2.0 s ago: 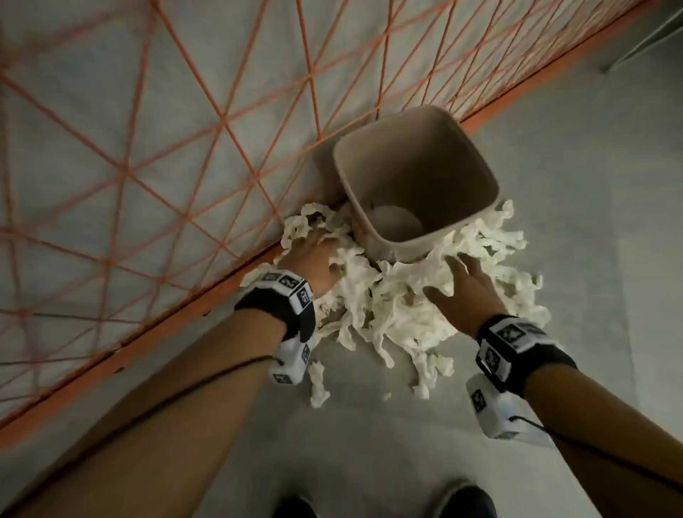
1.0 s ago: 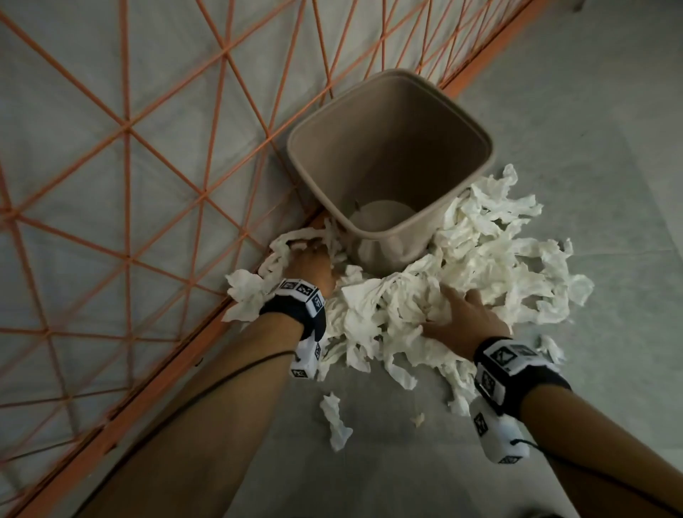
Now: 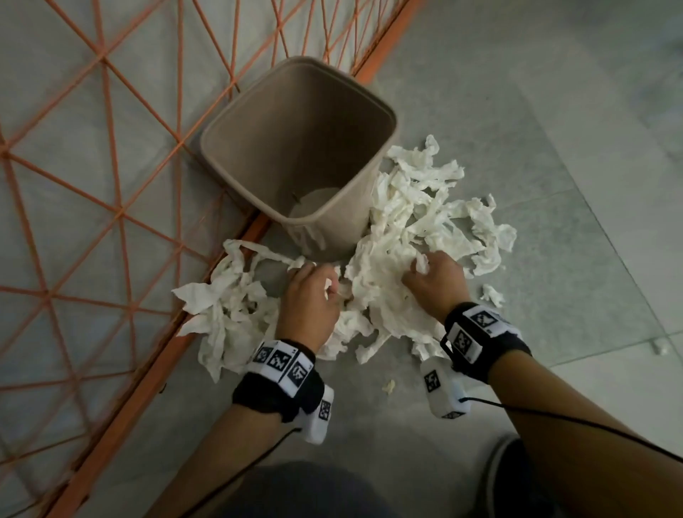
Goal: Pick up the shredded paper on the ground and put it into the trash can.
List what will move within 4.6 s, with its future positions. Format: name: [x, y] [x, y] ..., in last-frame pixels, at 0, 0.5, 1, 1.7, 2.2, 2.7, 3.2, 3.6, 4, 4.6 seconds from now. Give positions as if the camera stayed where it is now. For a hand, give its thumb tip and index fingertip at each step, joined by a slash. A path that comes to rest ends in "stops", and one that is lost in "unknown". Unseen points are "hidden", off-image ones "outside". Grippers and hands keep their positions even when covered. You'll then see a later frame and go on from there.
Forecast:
bunch of white shredded paper: [379, 288] [392, 290] [366, 302] [364, 124] [316, 163] [310, 185] stops
left hand: [328, 292]/[334, 292] [381, 323]/[379, 302] [326, 291]/[336, 281] [333, 41]/[329, 62] [290, 146]/[298, 121] [254, 233]/[227, 189] [315, 218]/[345, 184] [294, 128]/[309, 119] [316, 211]/[332, 192] [178, 181]/[181, 168]
right hand: [405, 271]/[411, 272] [421, 256]/[425, 271] [424, 283]/[420, 288] [386, 53]/[415, 53] [302, 127]/[282, 81] [412, 168]/[413, 149] [342, 324]/[352, 282] [345, 349]/[349, 320] [365, 346]/[359, 326] [356, 336]/[330, 282]

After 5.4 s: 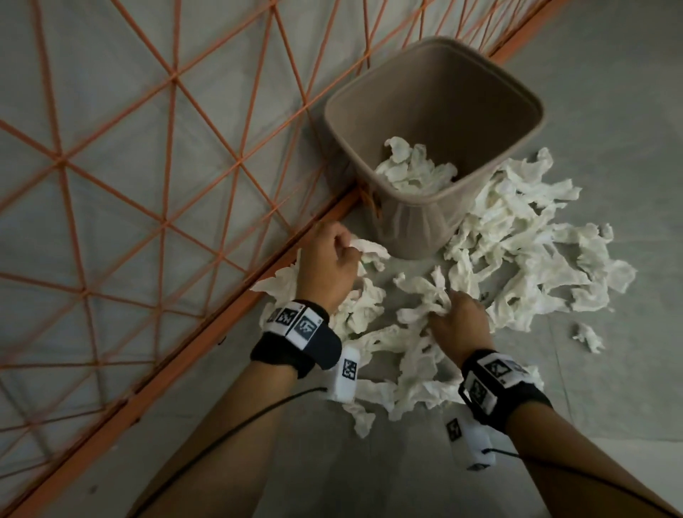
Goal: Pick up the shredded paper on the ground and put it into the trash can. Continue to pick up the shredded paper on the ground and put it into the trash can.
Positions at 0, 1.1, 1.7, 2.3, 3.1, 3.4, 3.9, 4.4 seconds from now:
bunch of white shredded paper: [352, 304] [349, 296] [371, 316] [318, 314] [296, 331] [322, 347] [351, 358] [384, 355]
left hand: [348, 252]/[350, 248] [380, 331]/[381, 290] [366, 284]/[358, 246] [286, 276]/[280, 248] [255, 323]/[253, 303] [310, 350]/[303, 322] [331, 380]/[328, 355] [364, 371]/[358, 358]
right hand: [434, 318]/[438, 311] [455, 322]/[468, 314] [417, 340]/[424, 311] [390, 358]/[392, 342] [353, 354]/[360, 344] [374, 324]/[384, 330] [408, 324]/[398, 319] [397, 370]/[406, 354]

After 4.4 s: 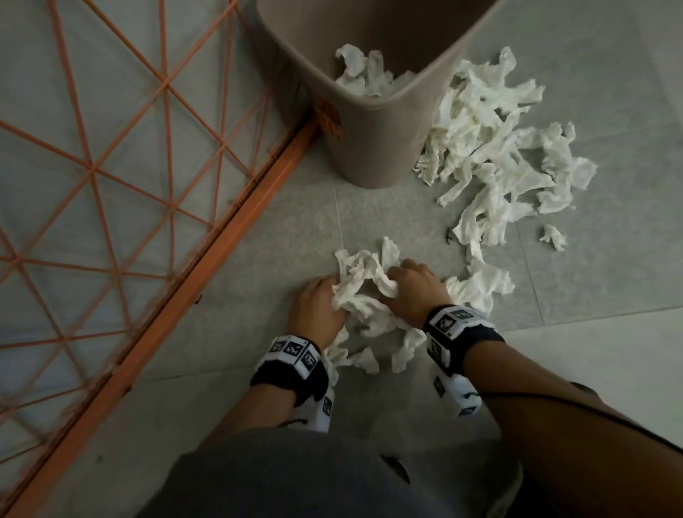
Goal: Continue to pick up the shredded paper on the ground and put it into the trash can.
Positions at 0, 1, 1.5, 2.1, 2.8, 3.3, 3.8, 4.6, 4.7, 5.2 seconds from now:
bunch of white shredded paper: [365, 286] outside [382, 56] stops
bunch of white shredded paper: [523, 182] [523, 182] [523, 182] [523, 182] [523, 182] [523, 182] [540, 175] [529, 170] [518, 181] [523, 182]
left hand: [348, 303]/[340, 292] outside [397, 44]/outside [339, 292]/[359, 262] [370, 377]/[381, 344] [420, 255]/[397, 282] [497, 224]/[481, 211] [480, 193]/[479, 175] [490, 207]/[483, 194] [451, 191]/[488, 157]
right hand: [379, 296]/[386, 281] outside outside [449, 265]/[459, 226] [425, 343]/[430, 302] [507, 277]/[500, 300] [548, 231]/[545, 189] [553, 218]/[544, 186] [526, 203]/[529, 169] [530, 223]/[530, 220]

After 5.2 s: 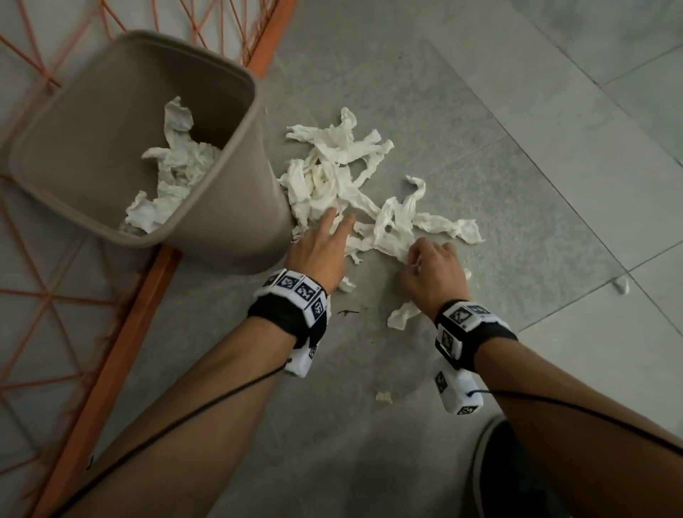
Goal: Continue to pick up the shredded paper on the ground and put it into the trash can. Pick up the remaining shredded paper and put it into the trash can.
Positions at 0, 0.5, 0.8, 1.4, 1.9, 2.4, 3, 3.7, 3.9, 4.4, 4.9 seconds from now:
bunch of white shredded paper: [390, 230] [387, 250] [396, 274] [348, 232] [91, 11] [178, 155] stops
bunch of white shredded paper: [322, 184] [322, 184] [322, 184] [322, 184] [322, 184] [322, 184] [322, 184] [340, 187] [337, 186] [345, 210] [376, 257]
small wad of white paper: [336, 139] [336, 139] [336, 139] [336, 139] [336, 139] [336, 139] [336, 139] [336, 139] [366, 142] [384, 182] [410, 211]
left hand: [326, 258]/[350, 216] [360, 291]/[370, 258] [376, 287]/[387, 249] [360, 251]/[356, 169] [54, 27]/outside [95, 86]/[103, 67] [370, 88]/[371, 92] [337, 209]/[326, 193] [342, 205]/[332, 198] [321, 196]/[319, 199] [370, 275]/[360, 256]
right hand: [411, 266]/[410, 263] [420, 250]/[419, 240] [409, 270]/[417, 277] [330, 175]/[319, 203] outside outside [398, 97]/[375, 90] [348, 166]/[320, 142] [356, 174]/[350, 172] [366, 175]/[372, 170] [411, 217]/[412, 216]

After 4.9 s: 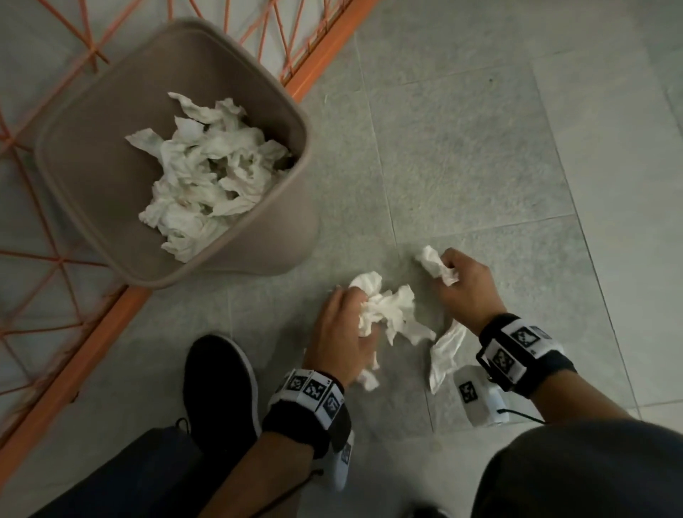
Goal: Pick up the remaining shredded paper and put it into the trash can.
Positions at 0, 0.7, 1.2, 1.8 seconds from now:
bunch of white shredded paper: [384, 312] [351, 301] [318, 313] [356, 439]
small wad of white paper: [438, 265] [451, 360] [440, 331] [418, 351]
left hand: [372, 326]/[369, 305] [352, 329]/[349, 304] [305, 313]/[314, 296] [367, 449]/[351, 419]
right hand: [435, 278]/[437, 278] [445, 373]/[448, 349] [428, 333]/[432, 339] [412, 330]/[401, 325]

